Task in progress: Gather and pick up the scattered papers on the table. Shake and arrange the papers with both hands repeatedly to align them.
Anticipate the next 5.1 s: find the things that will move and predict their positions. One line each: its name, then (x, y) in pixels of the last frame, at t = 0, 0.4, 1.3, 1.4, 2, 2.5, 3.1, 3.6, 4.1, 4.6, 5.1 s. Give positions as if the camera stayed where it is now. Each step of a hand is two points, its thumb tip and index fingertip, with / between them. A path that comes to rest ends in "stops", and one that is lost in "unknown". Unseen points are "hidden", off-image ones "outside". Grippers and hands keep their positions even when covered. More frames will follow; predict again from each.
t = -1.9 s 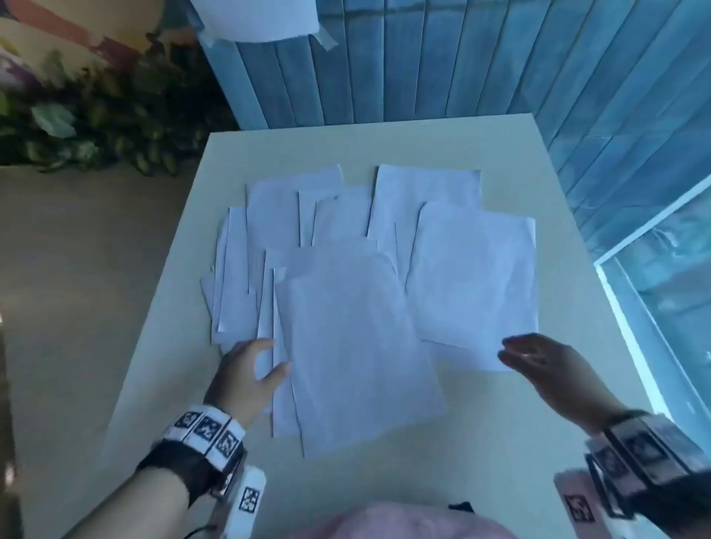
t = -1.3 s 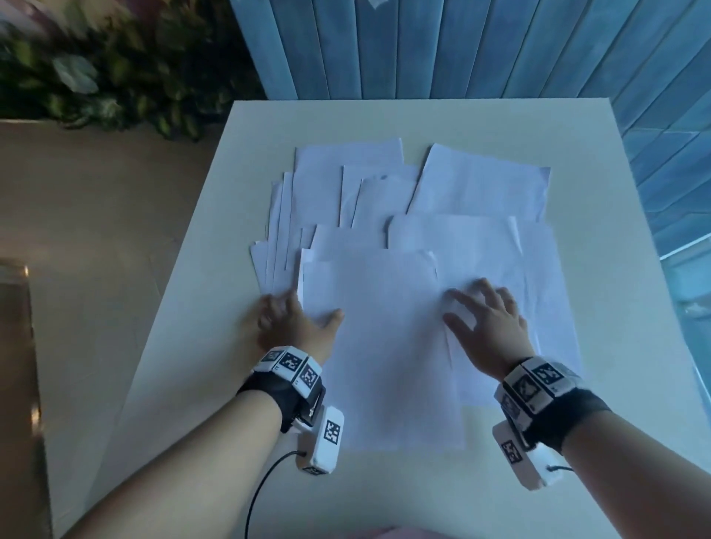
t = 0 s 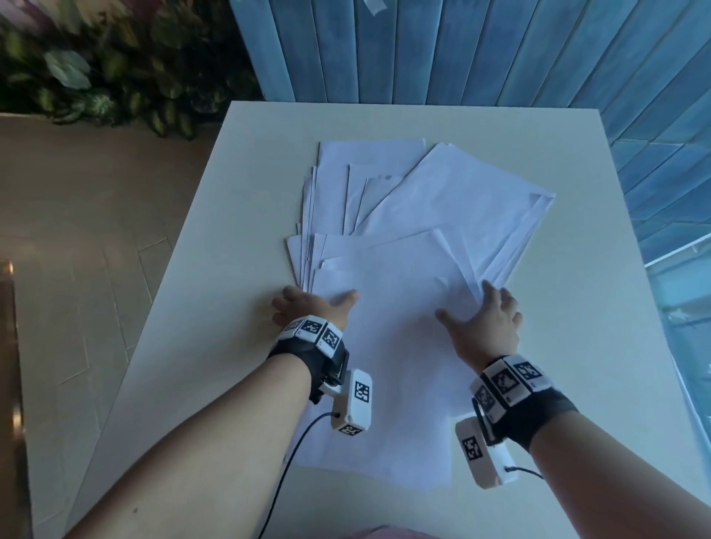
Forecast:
stack of white papers: (402, 289) (406, 280) (391, 285) (388, 286) (388, 292) (392, 290) (394, 303) (420, 136) outside outside outside
left hand: (355, 292)/(296, 297) (364, 301)/(306, 282) (359, 286)/(307, 268) (357, 285)/(306, 265) (355, 285)/(317, 262) (360, 275)/(323, 249) (354, 281)/(320, 272) (357, 190)/(326, 193) (351, 149)/(319, 186) (327, 148)/(315, 133) (344, 164)/(314, 147)
right hand: (440, 308)/(487, 282) (468, 257)/(527, 257) (421, 285)/(459, 258) (420, 289)/(449, 261) (426, 279)/(453, 261) (428, 283)/(437, 287) (436, 288)/(453, 288) (469, 213)/(472, 203) (510, 171)/(547, 200) (516, 132)/(518, 126) (493, 158)/(506, 141)

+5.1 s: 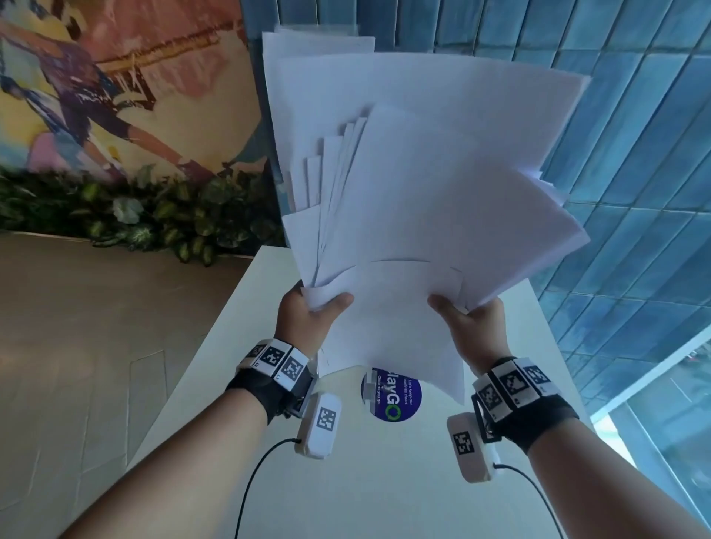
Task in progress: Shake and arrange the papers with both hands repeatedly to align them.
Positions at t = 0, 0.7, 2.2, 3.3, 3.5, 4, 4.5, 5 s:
stack of white papers: (405, 211) (407, 264) (390, 311) (393, 324) (390, 330) (390, 341) (390, 355) (388, 357)
left hand: (348, 294)/(330, 283) (341, 311)/(326, 295) (357, 335)/(341, 307) (358, 302)/(357, 299) (352, 320)/(351, 316) (322, 312)/(316, 306) (331, 347)/(317, 320) (335, 349)/(322, 317)
right hand: (433, 296)/(439, 288) (424, 312)/(445, 296) (410, 332)/(430, 310) (412, 295)/(418, 282) (428, 308)/(432, 302) (446, 337)/(453, 326) (444, 355)/(457, 328) (436, 352)/(457, 325)

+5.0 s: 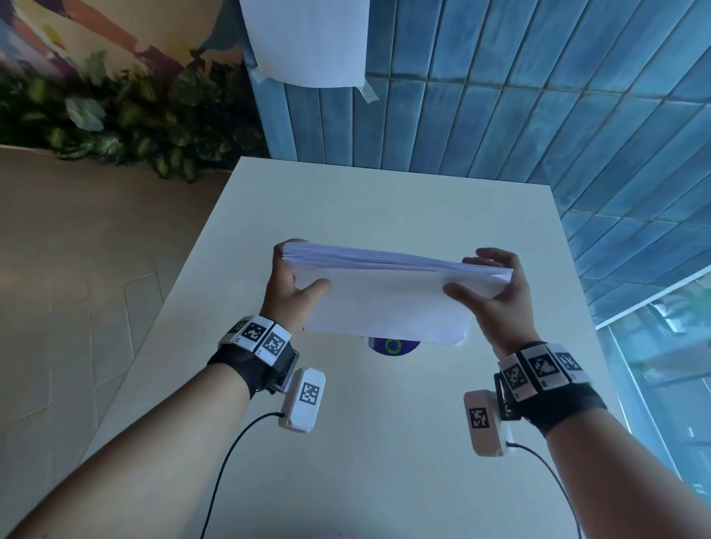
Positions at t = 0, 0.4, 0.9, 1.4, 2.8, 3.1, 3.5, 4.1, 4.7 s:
stack of white papers: (391, 293) (393, 262) (387, 290) (389, 287) (394, 286) (392, 289) (392, 283) (425, 254) (399, 285)
left hand: (329, 284)/(311, 246) (325, 247)/(311, 228) (328, 291)/(306, 266) (329, 294)/(318, 273) (339, 284)/(327, 267) (335, 298)/(324, 283) (335, 298)/(328, 285) (361, 251)/(315, 182) (360, 249)/(359, 239)
right hand: (449, 288)/(477, 256) (454, 253)/(478, 259) (439, 286)/(467, 268) (434, 298)/(457, 275) (441, 296)/(459, 281) (436, 304)/(455, 288) (439, 302)/(450, 294) (452, 233)/(449, 220) (428, 263)/(441, 255)

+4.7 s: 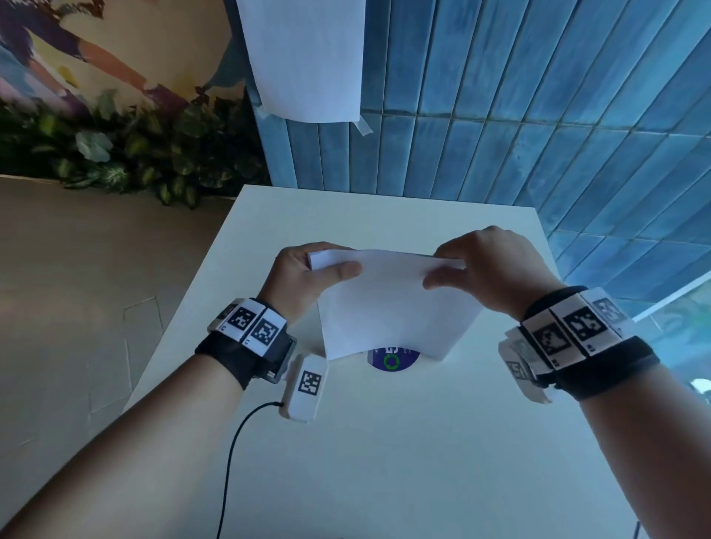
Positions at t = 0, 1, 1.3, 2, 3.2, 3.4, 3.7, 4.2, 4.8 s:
stack of white papers: (394, 300) (395, 293) (396, 290) (401, 277) (398, 277) (409, 273) (395, 305) (402, 314) (400, 310)
left hand: (359, 267)/(357, 259) (342, 290)/(328, 272) (342, 284)/(325, 266) (343, 281)/(337, 267) (340, 284)/(306, 248) (357, 259)/(308, 188) (368, 293)/(360, 283) (348, 306)/(341, 290) (344, 302)/(329, 273)
right hand: (421, 279)/(433, 272) (439, 286)/(454, 263) (441, 297)/(453, 273) (445, 289)/(459, 275) (443, 277)/(444, 274) (442, 256)/(437, 242) (422, 275)/(413, 272) (475, 303)/(489, 288) (459, 304)/(479, 280)

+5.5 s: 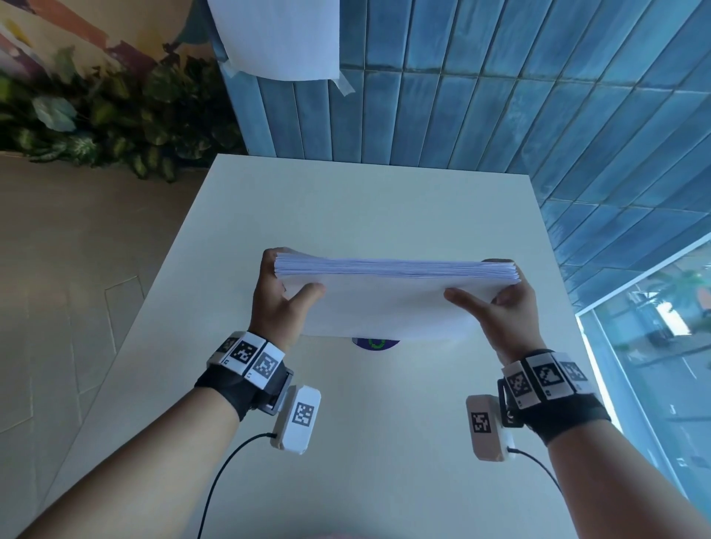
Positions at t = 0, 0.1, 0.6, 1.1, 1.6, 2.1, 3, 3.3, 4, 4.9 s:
stack of white papers: (389, 298) (390, 298) (390, 304) (384, 271) (384, 273) (385, 271) (385, 275) (385, 278) (400, 256) (378, 280)
left hand: (321, 285)/(302, 257) (322, 287)/(303, 259) (326, 279)/(303, 257) (324, 255)/(304, 247) (316, 262)/(294, 240) (322, 272)/(303, 239) (324, 277)/(306, 257) (321, 281)/(306, 265) (317, 261)/(262, 215) (334, 266)/(333, 256)
right hand: (449, 296)/(472, 273) (447, 296)/(470, 274) (449, 292)/(477, 274) (445, 272)/(465, 274) (449, 268)/(472, 259) (441, 273)/(457, 261) (438, 288)/(455, 271) (437, 292)/(452, 280) (444, 239)/(449, 233) (440, 265)/(457, 252)

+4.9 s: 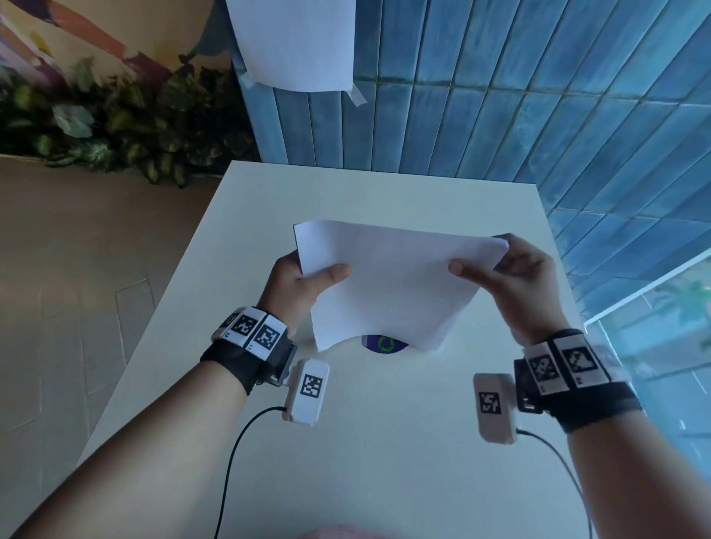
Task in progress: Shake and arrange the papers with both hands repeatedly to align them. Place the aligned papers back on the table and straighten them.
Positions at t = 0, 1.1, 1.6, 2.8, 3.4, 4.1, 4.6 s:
stack of white papers: (391, 282) (393, 265) (392, 314) (386, 316) stops
left hand: (349, 268)/(347, 259) (355, 293)/(347, 290) (363, 315)/(345, 308) (334, 308)/(323, 305) (331, 309)/(323, 307) (342, 379)/(316, 338) (322, 384)/(320, 357)
right hand: (452, 268)/(469, 256) (434, 300)/(440, 294) (427, 327)/(433, 326) (418, 331)/(439, 313) (419, 326)/(427, 325) (414, 388)/(447, 341) (429, 398)/(443, 358)

